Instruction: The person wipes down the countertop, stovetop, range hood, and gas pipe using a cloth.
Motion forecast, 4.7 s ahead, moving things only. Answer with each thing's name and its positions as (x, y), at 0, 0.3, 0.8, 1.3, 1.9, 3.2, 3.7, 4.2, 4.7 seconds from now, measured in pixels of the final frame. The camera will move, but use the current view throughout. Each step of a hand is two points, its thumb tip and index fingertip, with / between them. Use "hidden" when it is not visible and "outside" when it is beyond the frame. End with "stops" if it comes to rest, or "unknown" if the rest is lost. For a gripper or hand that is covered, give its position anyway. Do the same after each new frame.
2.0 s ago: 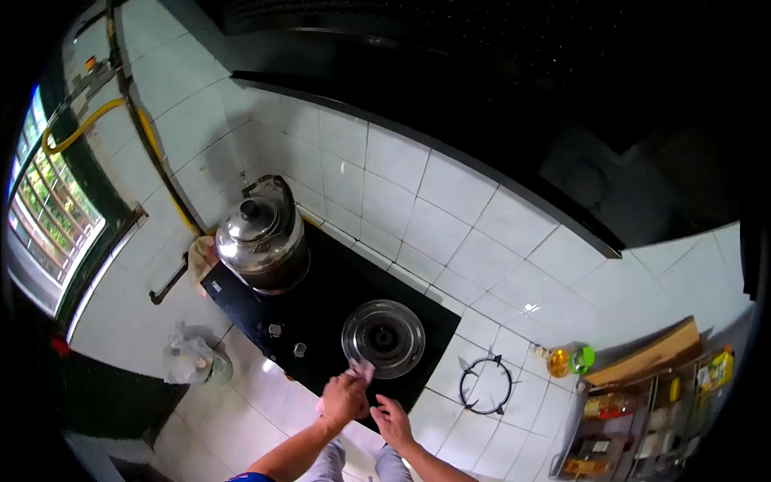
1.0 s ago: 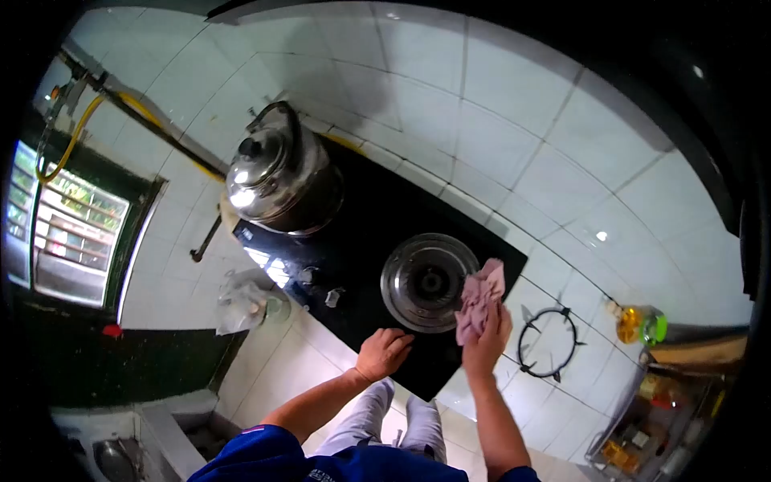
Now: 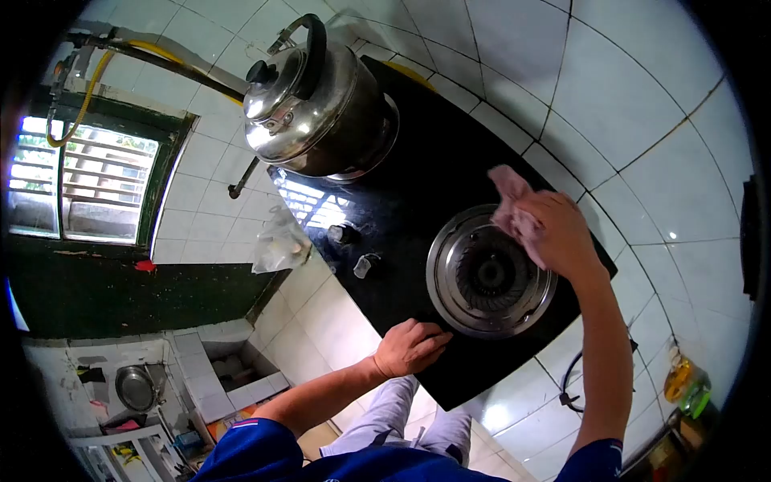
pink cleaning cloth: (514, 207) (553, 236) (463, 185) (405, 277) (413, 282) (420, 284) (418, 281) stops
steel kettle lid with black knob: (275, 82) (275, 82) (275, 82) (275, 82) (275, 82) (215, 71) (243, 83) stops
left hand: (440, 348)/(452, 335) (440, 348)/(452, 335) (441, 350)/(450, 335) (414, 368)/(425, 359) (235, 201)/(235, 193) (205, 50)/(215, 46) (247, 78)/(256, 56) (261, 82)/(267, 54) (265, 90)/(271, 58)
right hand: (530, 229)/(520, 207) (561, 260)/(559, 236) (476, 212)/(466, 189) (410, 313)/(405, 287) (409, 314)/(409, 289) stops

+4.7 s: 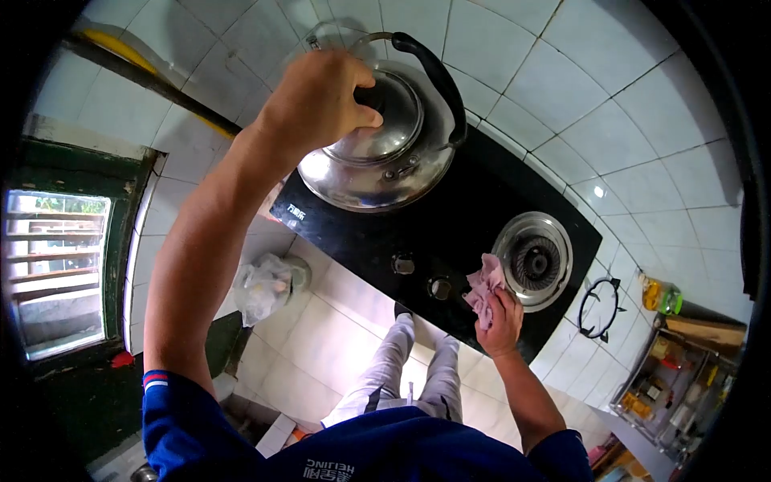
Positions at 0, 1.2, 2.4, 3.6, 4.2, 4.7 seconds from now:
pink cleaning cloth: (484, 287) (680, 313) hidden hidden hidden hidden
left hand: (369, 121)/(365, 78) (413, 386)/(416, 379) unknown
right hand: (484, 315)/(490, 294) (663, 343)/(684, 333) unknown

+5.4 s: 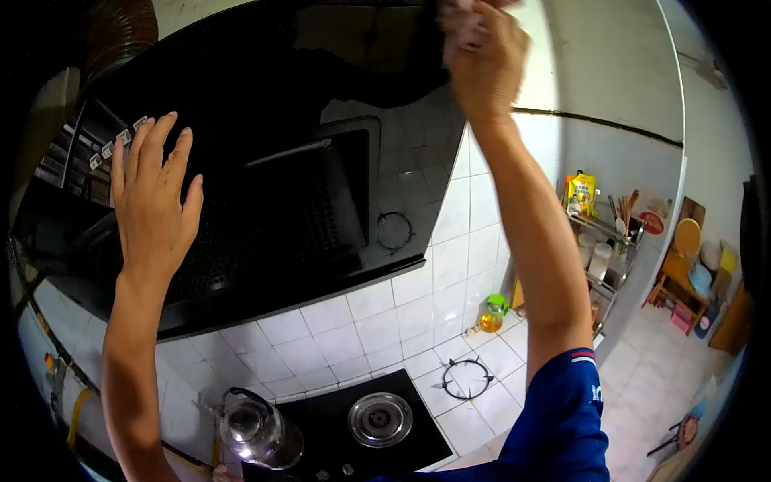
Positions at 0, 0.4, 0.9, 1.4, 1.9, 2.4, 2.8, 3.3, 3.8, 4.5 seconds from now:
pink cleaning cloth: (463, 29) (299, 23) (202, 59) (92, 109) (34, 183) hidden (25, 243) (55, 294) (54, 308) (71, 292)
left hand: (184, 177)/(183, 133) (199, 180)/(189, 133) (188, 175)/(184, 154) (108, 223)/(102, 202) (67, 271)/(57, 255) (60, 302)/(49, 286) (64, 318)/(55, 303) (72, 335)/(63, 318) (61, 312)/(58, 298) (82, 298)/(70, 286)
right hand: (456, 23)/(456, 11) (302, 27)/outside (204, 79)/(181, 45) (113, 110)/(75, 113) (40, 189)/(26, 194) unknown

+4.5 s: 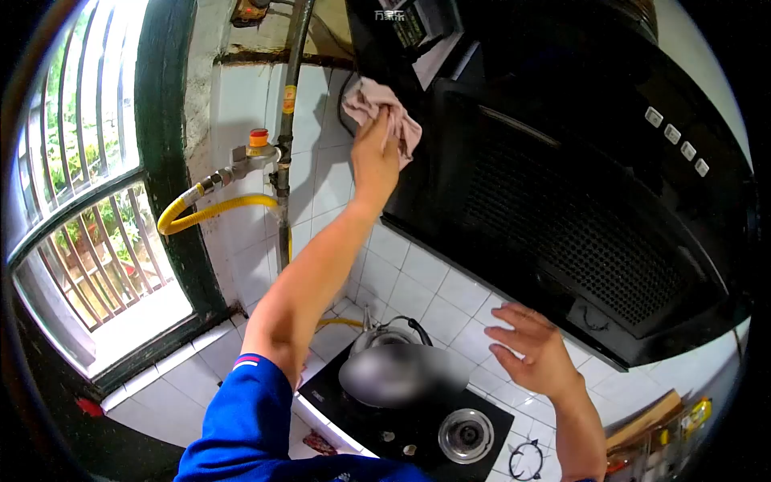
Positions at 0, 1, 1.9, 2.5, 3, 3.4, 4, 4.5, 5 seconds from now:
pink cleaning cloth: (381, 116) (380, 160) (377, 156) (372, 144) (373, 91) (362, 105) (373, 112) (396, 223) (417, 337)
left hand: (392, 135)/(385, 109) (388, 176)/(387, 162) (383, 173)/(376, 160) (377, 159)/(371, 148) (370, 100)/(360, 89) (361, 115)/(359, 102) (361, 100)/(358, 86) unknown
right hand: (494, 350)/(489, 336) (438, 377)/(438, 359) (419, 399)/(421, 385) (415, 413)/(419, 402) (414, 413)/(420, 402) (416, 417)/(422, 408) (418, 423)/(424, 414) unknown

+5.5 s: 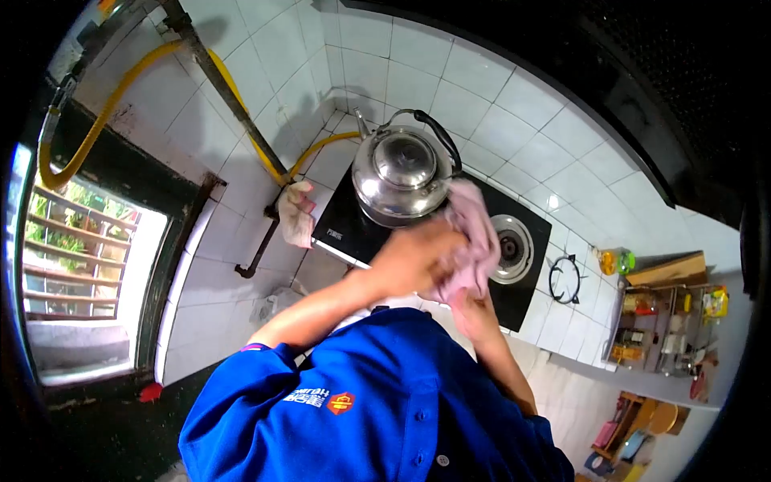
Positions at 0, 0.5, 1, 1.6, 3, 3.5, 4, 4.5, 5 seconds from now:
pink cleaning cloth: (470, 247) (514, 289) (520, 306) (538, 310) (502, 294) (467, 278) (479, 274) (522, 247) hidden
grey gas valve handle: (117, 15) (117, 15) (117, 15) (117, 15) (117, 15) (90, 26) (95, 33) (89, 28) hidden
left hand: (444, 266)/(457, 249) (414, 280)/(416, 274) (431, 267)/(412, 266) (430, 259)/(410, 266) (413, 260)/(407, 239) (78, 44)/(80, 41) (86, 40)/(88, 35) unknown
right hand: (463, 287)/(458, 247) (509, 292)/(524, 265) (538, 294)/(528, 280) (554, 298)/(547, 283) (520, 279)/(515, 261) (486, 262)/(481, 242) (498, 259)/(493, 242) (549, 237)/(545, 216) unknown

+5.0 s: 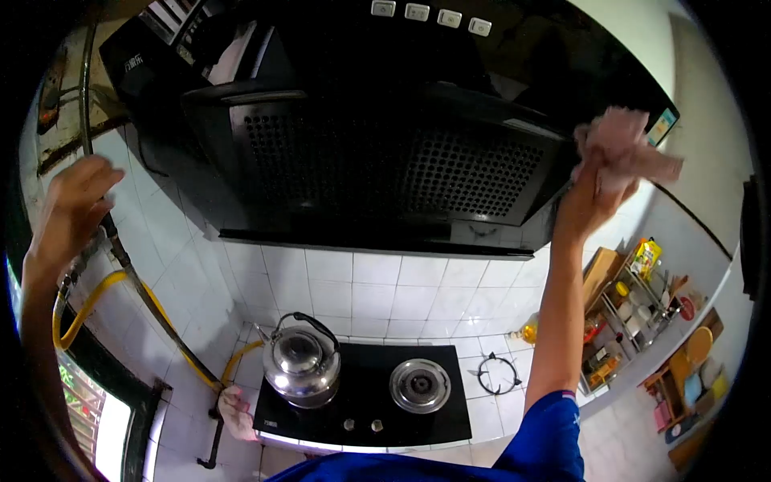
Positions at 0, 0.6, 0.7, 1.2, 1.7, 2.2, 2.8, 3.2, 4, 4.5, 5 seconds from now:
pink cleaning cloth: (623, 149) (321, 75) (280, 72) (495, 84) (595, 134) (292, 54) (591, 101) (537, 9) (600, 55) outside (108, 88)
left hand: (104, 208)/(110, 181) (204, 179)/(217, 137) (217, 159)/(227, 112) (464, 150)/(490, 108) (604, 177)/(611, 149) (280, 119)/(265, 88) (584, 184)/(592, 137) (579, 107)/(570, 41) (617, 130)/(623, 77) (248, 31)/(219, 6) (128, 118)/(120, 109)
right hand: (597, 156)/(613, 150) (309, 108)/(306, 63) (257, 116)/(242, 80) (453, 131)/(456, 100) (566, 154)/(580, 136) (251, 118)/(248, 65) (560, 134)/(579, 102) (499, 51)/(519, 14) (575, 93)/(600, 54) (224, 44)/outside (117, 132)/(103, 116)

